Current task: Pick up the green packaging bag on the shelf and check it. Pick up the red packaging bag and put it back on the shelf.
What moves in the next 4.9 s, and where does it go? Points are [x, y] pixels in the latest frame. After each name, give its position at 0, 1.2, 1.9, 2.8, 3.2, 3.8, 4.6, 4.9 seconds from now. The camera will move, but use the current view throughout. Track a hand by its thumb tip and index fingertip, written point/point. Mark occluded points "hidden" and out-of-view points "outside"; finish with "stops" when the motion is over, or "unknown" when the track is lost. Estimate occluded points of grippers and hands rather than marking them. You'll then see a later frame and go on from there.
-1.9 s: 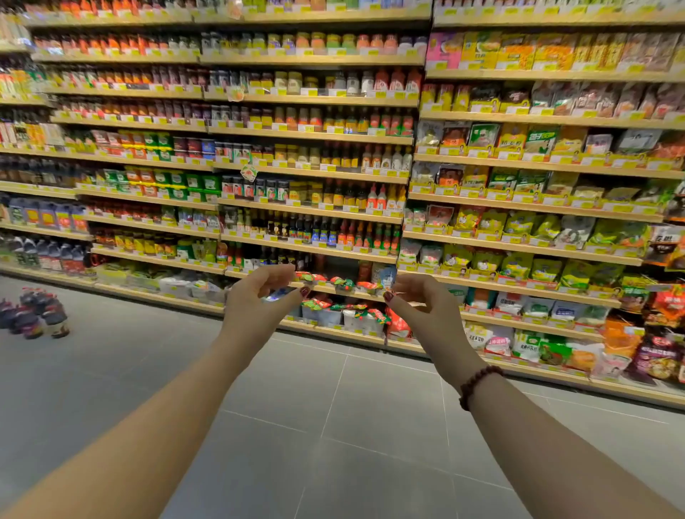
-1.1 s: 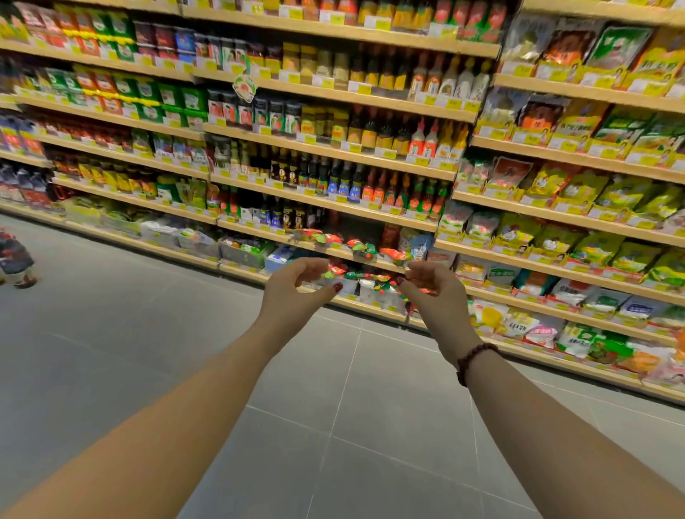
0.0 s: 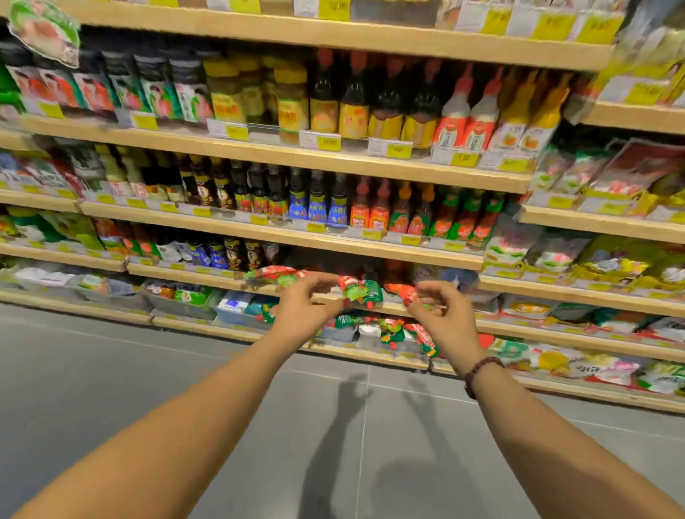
dark green ketchup pouch with red cap: [371, 291] [371, 291] [370, 291] [371, 266] [369, 262] [361, 243] stops
left hand: [346, 300]/[341, 278] [355, 280]/[356, 270] [363, 278]/[366, 274] [358, 275]/[363, 258] [365, 266]/[366, 255] [361, 247]/[358, 239] [363, 247]/[363, 237] [365, 243]/[361, 237]
right hand: [406, 301]/[415, 287] [372, 292]/[374, 280] [371, 291]/[369, 285] [378, 258]/[379, 256] [371, 247]/[378, 255] [357, 293]/[359, 288] stops

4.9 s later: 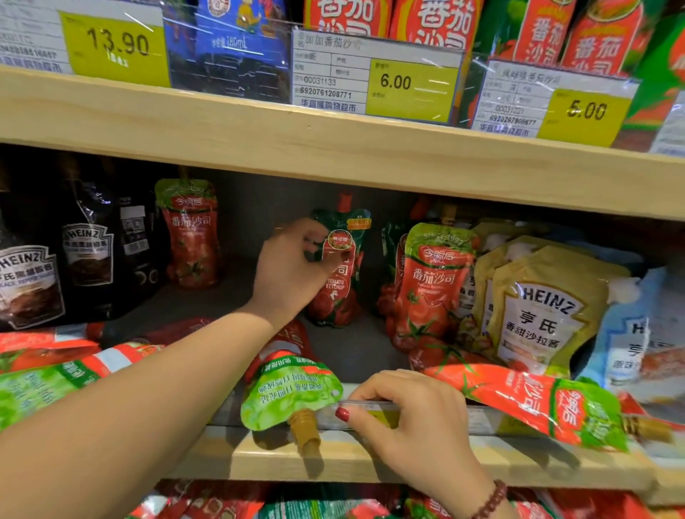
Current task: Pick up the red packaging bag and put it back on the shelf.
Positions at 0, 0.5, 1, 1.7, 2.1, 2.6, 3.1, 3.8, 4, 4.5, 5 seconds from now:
red ketchup pouch with light green top: [430, 287] [438, 287] [433, 294] [332, 275] [238, 244] [158, 226] [171, 254] [174, 246] [173, 246] [135, 238] [135, 238]
red ketchup pouch with light green top: [75, 380] [75, 380] [75, 380] [75, 380] [75, 380] [75, 380] [75, 380] [75, 380] [75, 380] [75, 380] [97, 384]
left hand: [344, 253]/[331, 234] [432, 298]/[419, 278] [418, 301]/[420, 276] [335, 282]/[338, 249] [201, 268]/[196, 228] [116, 366]/[132, 341] [124, 361]/[135, 327] [113, 366]/[131, 317] [112, 365]/[134, 320] [131, 340]/[137, 332] [102, 293]/[109, 289]
right hand: [336, 410]/[350, 408] [341, 409]/[354, 406] [346, 405]/[350, 397] [333, 300]/[352, 305] [254, 262]/[274, 244] [176, 249]/[190, 226] [180, 278]/[194, 254] [180, 278]/[189, 260] [180, 281]/[191, 268] [136, 315]/[151, 276] [131, 392]/[114, 348]

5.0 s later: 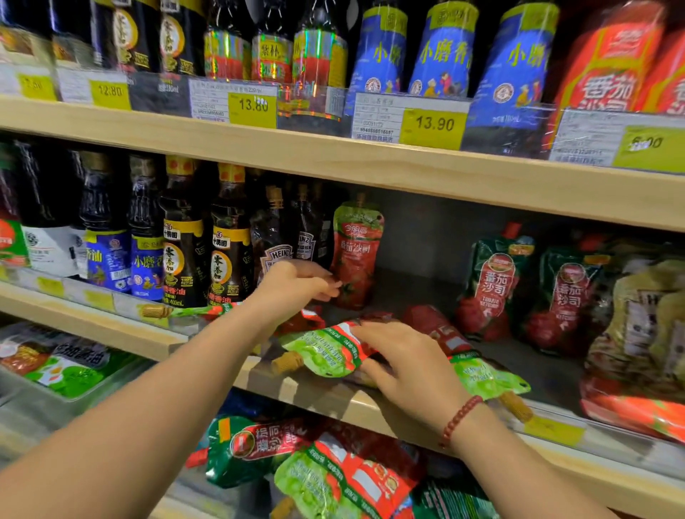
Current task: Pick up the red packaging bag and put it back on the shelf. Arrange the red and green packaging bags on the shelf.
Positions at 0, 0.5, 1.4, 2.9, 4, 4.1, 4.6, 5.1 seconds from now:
red ketchup pouch with light green top: [342, 346] [382, 299] [400, 251] [416, 266] [416, 259] stops
red ketchup pouch with light green top: [460, 355] [460, 355] [460, 355] [460, 355] [452, 338] [454, 335] [455, 315] [459, 323]
left hand: [334, 283]/[341, 281] [388, 283]/[381, 273] [398, 269]/[392, 230] [413, 288]/[399, 253] [434, 347]/[448, 314] [447, 349]/[457, 305] [448, 329]/[450, 310] [446, 327]/[444, 319]
right hand: [357, 357]/[344, 324] [401, 289]/[390, 306] [373, 376]/[394, 375] [373, 380]/[392, 383] [503, 371]/[489, 349] [505, 355]/[498, 347] [470, 352]/[499, 307] [450, 350]/[463, 336]

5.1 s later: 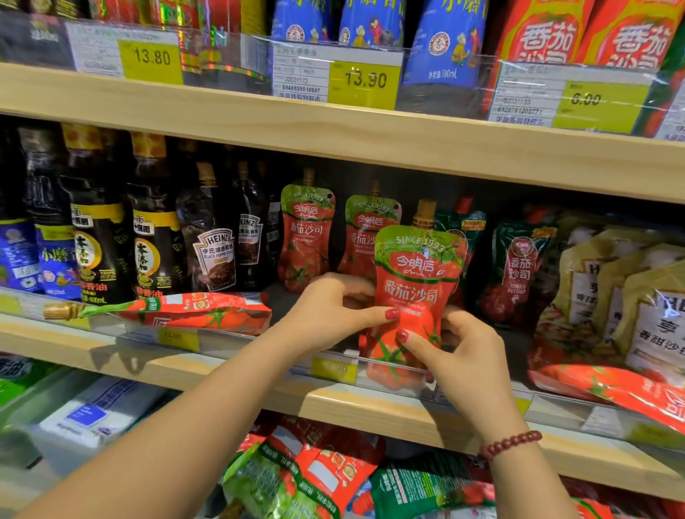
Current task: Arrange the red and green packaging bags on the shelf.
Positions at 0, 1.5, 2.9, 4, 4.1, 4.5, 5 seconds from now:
red ketchup pouch with light green top: [412, 303] [286, 250] [281, 246] stops
red ketchup pouch with light green top: [182, 312] [182, 312] [244, 279] [358, 267] [355, 275] [358, 276] [361, 265]
left hand: [395, 309]/[394, 300] [332, 348]/[330, 349] [241, 303]/[209, 270] [349, 296]/[324, 231] [354, 293]/[339, 250] [354, 288]/[347, 267] [362, 289]/[342, 255]
right hand: [400, 332]/[413, 317] [278, 274]/[287, 262] [279, 282]/[277, 297] [352, 305]/[360, 277] [349, 313]/[359, 285] [363, 330]/[385, 304] [355, 367]/[374, 366]

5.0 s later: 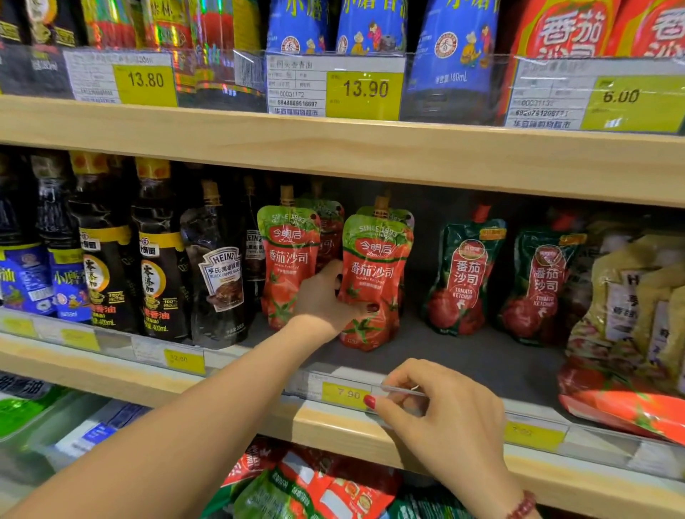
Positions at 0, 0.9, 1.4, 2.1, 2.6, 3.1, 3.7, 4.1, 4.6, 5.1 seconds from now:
red ketchup pouch with light green top: [629, 412] [629, 412] outside [611, 402] [604, 396] [574, 361] [506, 305] [504, 298] [400, 273] [279, 278]
left hand: [374, 305]/[353, 270] [498, 353]/[485, 352] [532, 380]/[504, 399] [550, 358]/[532, 357] [535, 365]/[532, 361] [506, 313]/[494, 307] [477, 344]/[473, 321] [470, 353]/[461, 309] [316, 361]/[304, 356] [296, 358]/[270, 377]
right hand: [365, 397]/[387, 394] [526, 379]/[538, 360] [587, 397]/[643, 401] [569, 376]/[579, 373] [533, 396]/[567, 370] [544, 372]/[556, 362] [552, 345]/[608, 272] [503, 332]/[496, 300] [383, 304]/[393, 277] [279, 304]/[281, 282]

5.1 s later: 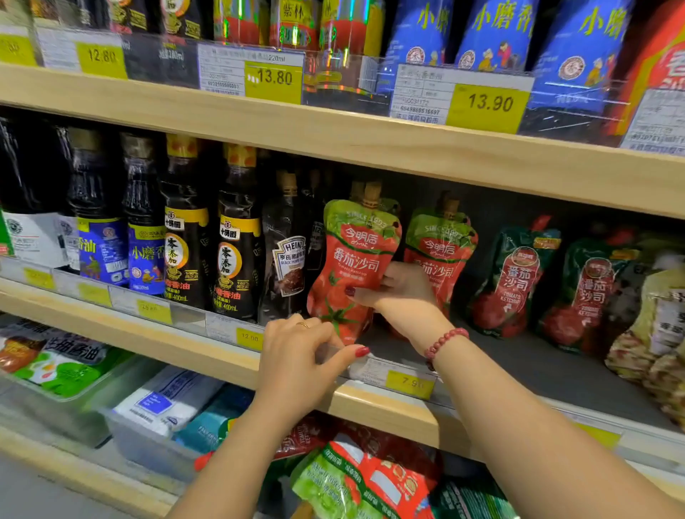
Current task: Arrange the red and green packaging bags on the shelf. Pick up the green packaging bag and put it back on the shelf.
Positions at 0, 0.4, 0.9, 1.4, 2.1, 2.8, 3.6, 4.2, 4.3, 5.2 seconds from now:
red ketchup pouch with light green top: [337, 465] [337, 465] [337, 465] [337, 465] [332, 469] [354, 437] [386, 386] [427, 288] [433, 279] [417, 290]
left hand: [370, 346]/[339, 361] [364, 343]/[337, 358] [371, 345]/[343, 359] [363, 358]/[343, 349] [367, 362]/[342, 350] [345, 348]/[347, 341] [404, 434]/[415, 375] [446, 313]/[439, 284] [450, 293]/[446, 274] [407, 361]/[376, 365]
right hand: [346, 294]/[351, 274] [334, 307]/[342, 283] [356, 310]/[365, 290] [361, 501]/[352, 461] outside/[329, 439] [377, 463]/[361, 437] [440, 322]/[431, 327] [426, 354]/[433, 312] [429, 339]/[437, 303] [403, 347]/[426, 334]

